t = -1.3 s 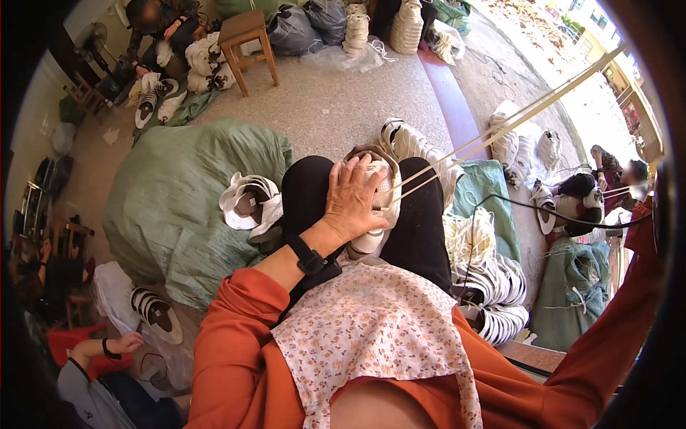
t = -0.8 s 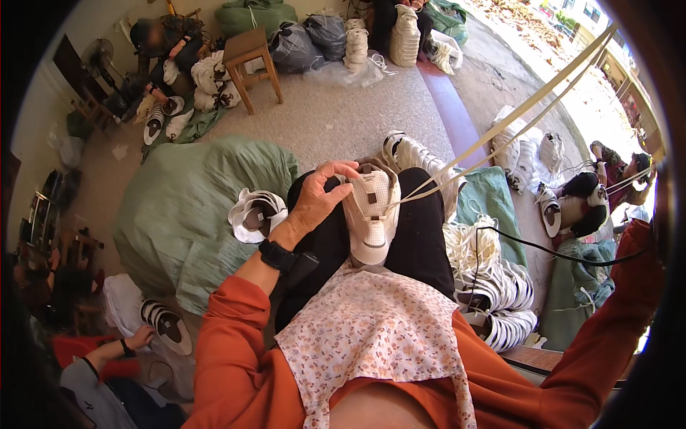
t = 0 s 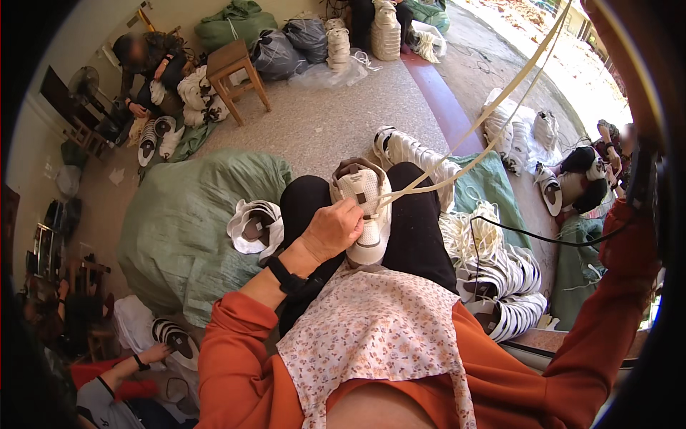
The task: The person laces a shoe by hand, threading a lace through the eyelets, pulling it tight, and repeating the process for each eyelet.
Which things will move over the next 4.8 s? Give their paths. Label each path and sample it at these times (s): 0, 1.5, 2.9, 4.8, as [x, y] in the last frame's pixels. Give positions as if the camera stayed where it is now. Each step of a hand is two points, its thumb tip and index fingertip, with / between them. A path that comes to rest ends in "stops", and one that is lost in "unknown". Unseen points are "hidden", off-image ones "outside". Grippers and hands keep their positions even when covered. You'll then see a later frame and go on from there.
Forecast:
flat cream shoelace: [450, 163] [411, 200] [371, 217] hidden
left hand: [359, 220]/[358, 217] [349, 224]/[346, 218] [369, 241]/[350, 177] [358, 269]/[374, 244]
right hand: [592, 35]/[578, 28] [380, 220]/[374, 214] [377, 211]/[377, 206] unknown

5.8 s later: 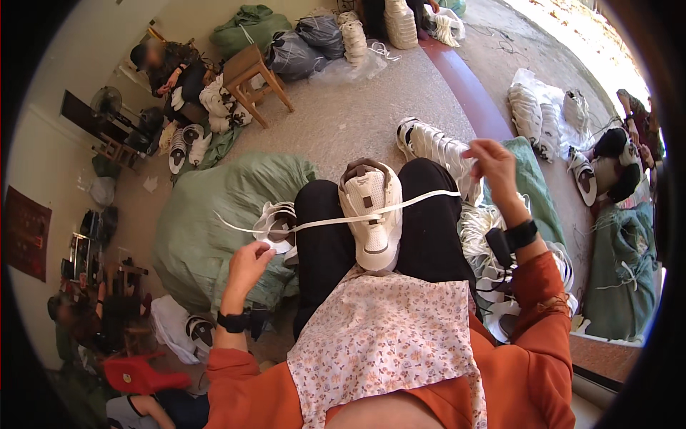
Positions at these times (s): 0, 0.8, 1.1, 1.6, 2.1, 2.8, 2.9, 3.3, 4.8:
flat cream shoelace: [370, 217] [392, 219] [392, 217] [397, 222] [398, 223] [353, 224] [350, 223] [400, 222] [381, 210]
left hand: [271, 251]/[267, 248] [383, 211]/[383, 207] [385, 208]/[385, 206] [384, 213]/[389, 205] [387, 213]/[389, 205] [319, 166]/[316, 167] [328, 180]/[327, 177] [395, 210]/[395, 204] [364, 221]/[350, 219]
right hand: [475, 144]/[469, 145] [399, 216]/[399, 221] [397, 222]/[397, 217] [396, 217]/[397, 196] [399, 214]/[398, 199] [403, 217]/[403, 199] [402, 218]/[401, 200] [405, 218]/[404, 200] [412, 204]/[410, 209]

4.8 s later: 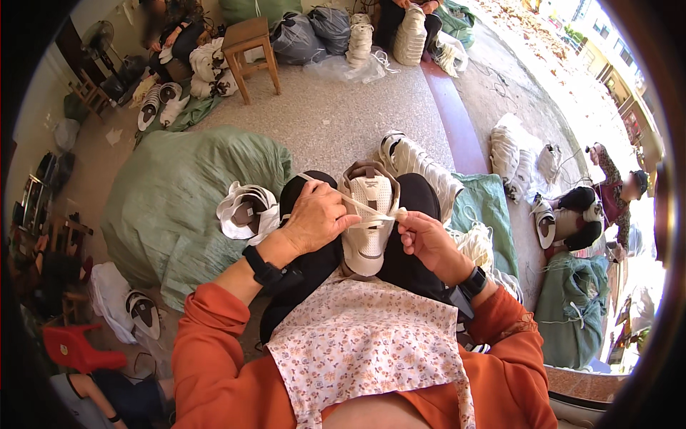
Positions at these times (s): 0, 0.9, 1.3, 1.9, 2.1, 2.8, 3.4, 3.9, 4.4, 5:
flat cream shoelace: [373, 214] [375, 217] [357, 203] [368, 216] [371, 219] [362, 223] stops
left hand: [356, 222]/[340, 217] [357, 214]/[356, 203] [319, 161]/[322, 158] [354, 217]/[356, 208] [365, 210]/[366, 197] [378, 201]/[366, 202] [378, 166]/[368, 187] [390, 187]/[384, 193] [391, 194]/[377, 198] [391, 196]/[379, 199]
right hand: [405, 214]/[401, 219] [407, 213]/[400, 221] [390, 222]/[388, 232] [387, 222]/[386, 216] [389, 222]/[388, 217] [393, 228]/[396, 224] [400, 228]/[395, 217] [392, 225]/[387, 217] [391, 231]/[391, 226] [398, 229]/[400, 223]

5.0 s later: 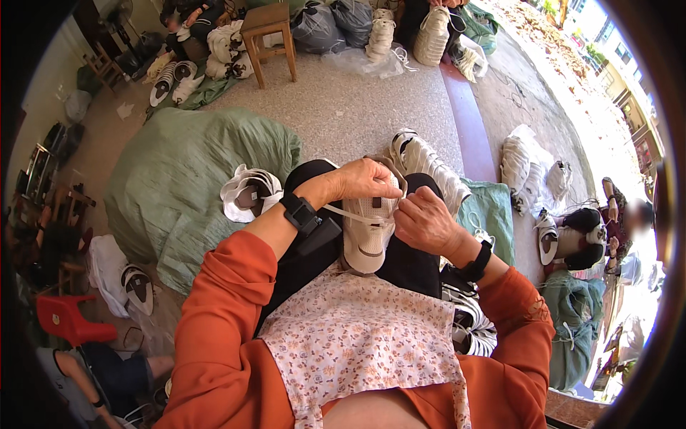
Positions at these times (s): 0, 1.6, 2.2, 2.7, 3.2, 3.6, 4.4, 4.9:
flat cream shoelace: [362, 219] [359, 216] [345, 200] [328, 208] [332, 221] [338, 216] [365, 221] [354, 223]
left hand: [398, 194]/[385, 196] [343, 203]/[356, 207] [290, 161]/[313, 172] [155, 173]/[170, 167] [119, 204]/[127, 190] [246, 170]/[255, 181] [356, 213]/[350, 215] [352, 216]/[361, 195]
right hand: [401, 228]/[404, 223] [392, 217]/[389, 214] [381, 189]/[389, 185] [425, 175]/[418, 181] [549, 249]/[542, 256] [442, 217]/[440, 219] [366, 232]/[365, 219] [373, 207]/[369, 204]

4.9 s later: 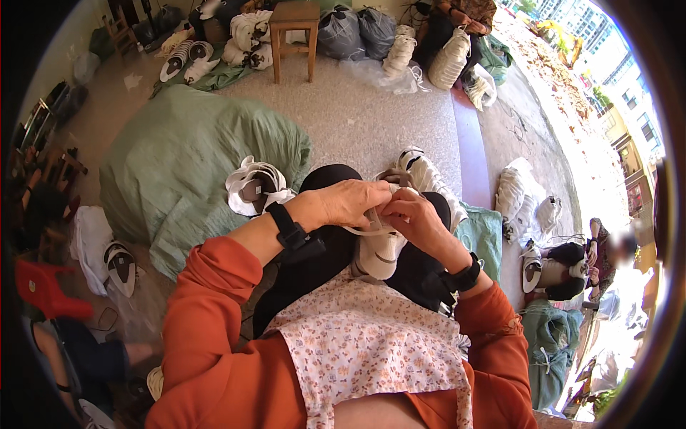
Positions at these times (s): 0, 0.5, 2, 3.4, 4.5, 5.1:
white sneaker with brown collar: [382, 231] [390, 227] [394, 215] [391, 231] [393, 226] [393, 225]
flat cream shoelace: [370, 232] [417, 225] [420, 222] [401, 232] [389, 211] [380, 220]
left hand: [368, 225]/[380, 206] [379, 240]/[378, 224] [406, 298]/[403, 293] [401, 224]/[403, 218] [341, 130]/[335, 133] [339, 240]/[339, 246]
right hand: [390, 219]/[387, 215] [438, 174]/[440, 175] [549, 230]/[547, 223] [416, 232]/[408, 234] [414, 222]/[418, 211] [423, 225]/[421, 218]

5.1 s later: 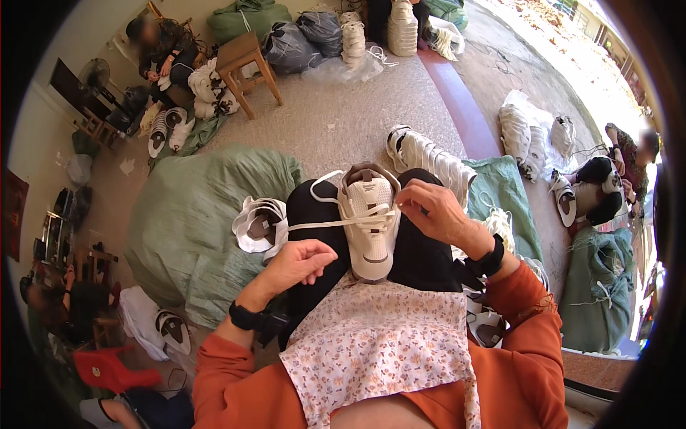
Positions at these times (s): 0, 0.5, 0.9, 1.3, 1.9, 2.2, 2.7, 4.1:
flat cream shoelace: [359, 220] [361, 221] [362, 223] [364, 222] [373, 222] [347, 218] [332, 219] [323, 238]
left hand: [327, 252]/[332, 256] [357, 243]/[352, 229] [336, 223]/[348, 215] [336, 221]/[352, 220] [335, 224]/[356, 228] [279, 208]/[306, 211] [211, 212]/[230, 209] [141, 266]/[144, 248]
right hand: [405, 209]/[401, 202] [401, 228]/[401, 219] [400, 221]/[401, 214] [400, 219]/[399, 211] [402, 215]/[401, 208] [399, 214]/[400, 213] [384, 208]/[384, 203] [416, 188]/[414, 192]

